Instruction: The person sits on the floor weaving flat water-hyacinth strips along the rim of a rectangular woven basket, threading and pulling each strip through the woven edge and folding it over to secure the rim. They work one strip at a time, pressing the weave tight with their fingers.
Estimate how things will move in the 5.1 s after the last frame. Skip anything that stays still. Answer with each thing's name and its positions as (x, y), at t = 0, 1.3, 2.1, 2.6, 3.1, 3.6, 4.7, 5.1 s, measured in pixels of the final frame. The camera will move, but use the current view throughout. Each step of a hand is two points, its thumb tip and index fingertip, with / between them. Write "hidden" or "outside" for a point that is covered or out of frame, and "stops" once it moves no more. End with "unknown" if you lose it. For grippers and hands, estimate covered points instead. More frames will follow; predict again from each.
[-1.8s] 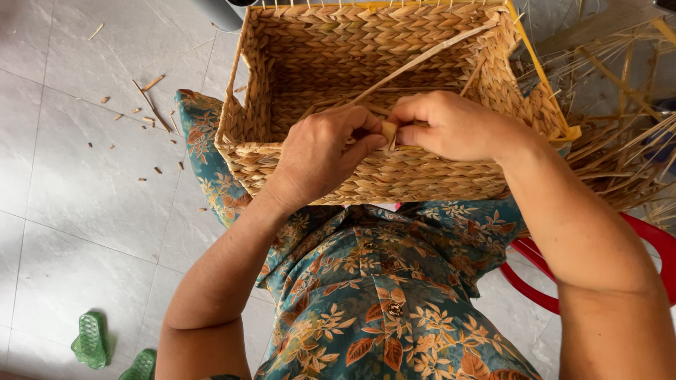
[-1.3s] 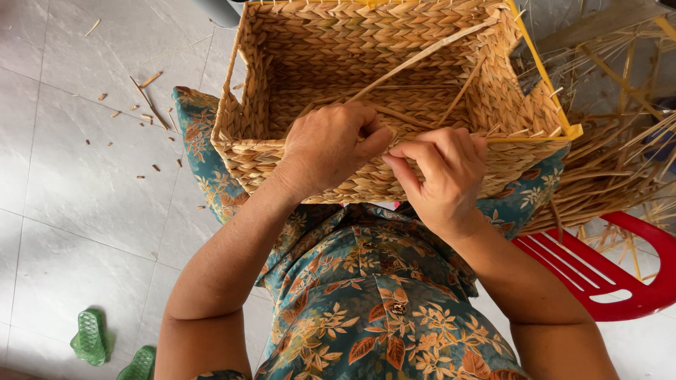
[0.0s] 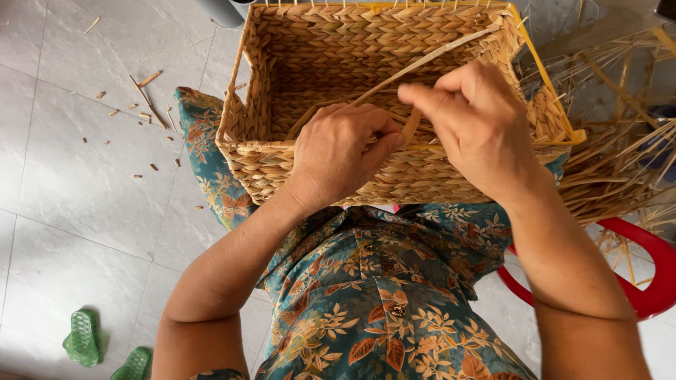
rectangular woven basket: (393, 100) (387, 99) (387, 101) (389, 103) (390, 103) (388, 103) (380, 103) (377, 104)
short water-hyacinth strip: (412, 125) (396, 144) (385, 153) (393, 157) (399, 159) (419, 126) (400, 138) (395, 148)
left hand: (402, 139)/(390, 136) (387, 159)/(377, 144) (388, 136)/(374, 143) (393, 136)/(380, 128) (385, 153)/(398, 142) (411, 144)/(397, 137) (399, 150)/(386, 142) (400, 154)/(389, 136)
right hand: (433, 110)/(417, 98) (394, 149)/(388, 147) (382, 155)/(396, 151) (404, 171)/(416, 156) (402, 170)/(413, 175) (434, 104)/(442, 105) (413, 130)/(405, 119) (406, 142)/(400, 135)

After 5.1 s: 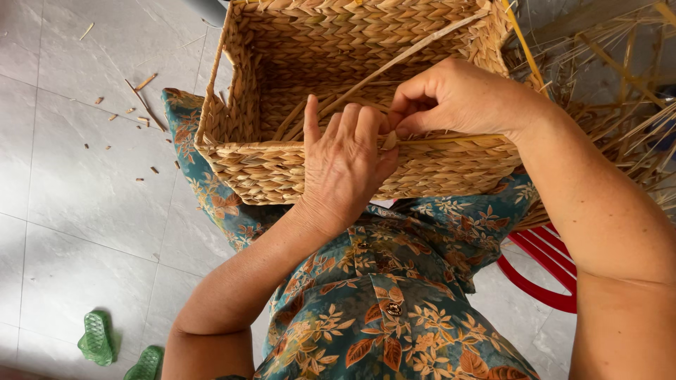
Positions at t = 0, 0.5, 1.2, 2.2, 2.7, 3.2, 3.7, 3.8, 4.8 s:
rectangular woven basket: (368, 95) (366, 90) (374, 93) (375, 92) (371, 101) (373, 114) (368, 118) (369, 117) (368, 98)
long water-hyacinth strip: (401, 56) (401, 56) (401, 56) (401, 56) (401, 56) (401, 56) (401, 56) (401, 56) (342, 86)
left hand: (393, 145)/(381, 127) (394, 144)/(382, 129) (392, 127)/(387, 126) (390, 146)/(393, 128) (380, 149)/(388, 145) (357, 162)/(369, 158) (356, 163)/(351, 150) (352, 170)/(352, 150) (395, 158)/(397, 151)
right hand: (400, 133)/(394, 126) (410, 130)/(400, 124) (401, 143)/(414, 144) (385, 143)/(397, 141) (490, 106)/(490, 102) (482, 132)/(479, 128) (471, 135)/(468, 134) (467, 134)/(466, 135) (372, 95)/(346, 47)

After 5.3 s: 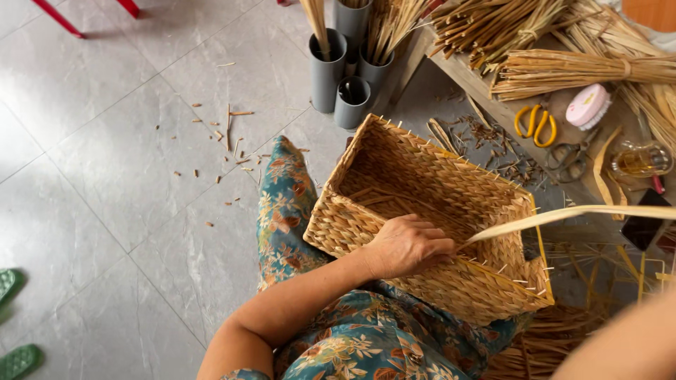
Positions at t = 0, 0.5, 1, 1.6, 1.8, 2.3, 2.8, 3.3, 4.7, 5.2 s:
rectangular woven basket: (428, 220) (431, 219) (415, 225) (417, 229) (417, 230) (416, 233) (418, 229) (415, 229) (417, 227) (412, 224)
long water-hyacinth strip: (439, 229) (478, 259) (523, 294) (458, 303) (460, 302) (445, 293) (488, 351) (449, 305) (494, 234) (464, 226)
left hand: (445, 261)/(446, 253) (434, 262)/(442, 252) (407, 273)/(423, 265) (403, 259)/(428, 258) (415, 269)/(428, 263) (426, 271)/(422, 264) (425, 274)/(424, 266) (426, 268)/(422, 265) (429, 273)/(422, 268) (427, 266)/(422, 262)

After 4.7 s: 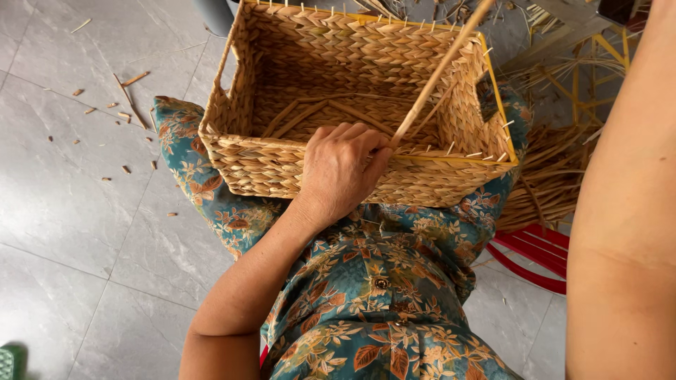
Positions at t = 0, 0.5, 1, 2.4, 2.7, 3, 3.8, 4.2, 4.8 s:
long water-hyacinth strip: (444, 65) (409, 76) (521, 84) (499, 49) (479, 44) (423, 56) (426, 59) (436, 265) (523, 208)
left hand: (390, 150)/(382, 149) (387, 144)/(380, 142) (386, 150)/(380, 148) (378, 166)/(373, 145) (390, 165)/(381, 146) (389, 150)/(378, 149) (389, 148)/(372, 147) (389, 145)/(371, 145) (382, 160)/(389, 152)

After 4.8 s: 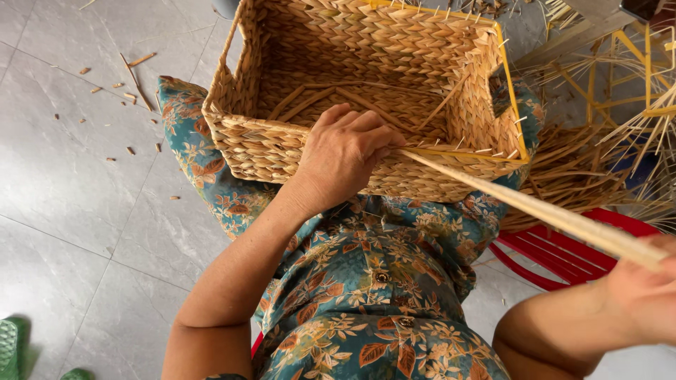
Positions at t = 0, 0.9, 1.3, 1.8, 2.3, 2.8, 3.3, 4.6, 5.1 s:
long water-hyacinth strip: (533, 207) (478, 66) (524, 75) (495, 58) (461, 42) (442, 47) (436, 80) (456, 257) (453, 52)
left hand: (390, 150)/(398, 142) (400, 137)/(395, 140) (402, 156)/(397, 144) (398, 157)/(390, 137) (393, 144)/(387, 141) (391, 134)/(383, 132) (396, 141)/(386, 140) (391, 146)/(404, 140) (411, 140)/(404, 136)

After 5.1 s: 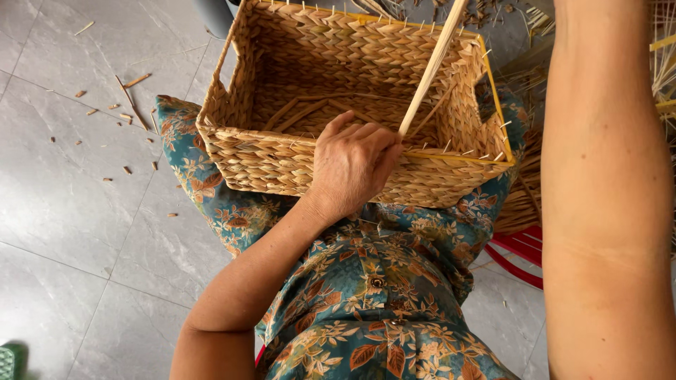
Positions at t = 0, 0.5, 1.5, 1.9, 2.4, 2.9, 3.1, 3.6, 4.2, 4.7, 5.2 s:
long water-hyacinth strip: (435, 61) (475, 71) (417, 83) (400, 55) (418, 70) (407, 213) (460, 266) (461, 266) (489, 238) (431, 73) (497, 86)
left hand: (401, 147)/(394, 143) (396, 148)/(389, 147) (384, 169)/(378, 147) (390, 152)/(381, 148) (384, 150)/(372, 150) (391, 163)/(381, 159) (392, 161)/(379, 160) (392, 156)/(379, 154) (385, 167)/(397, 155) (400, 152)/(393, 148) (408, 169)/(399, 157)
right hand: outside (492, 2)/(471, 24) (416, 39)/(404, 64) (428, 104)/(436, 97) (391, 175)/(397, 172) (457, 294)/(450, 295) (496, 292)/(490, 284) (522, 325)/(495, 300) (605, 305)/(588, 296) outside/(576, 5) unknown

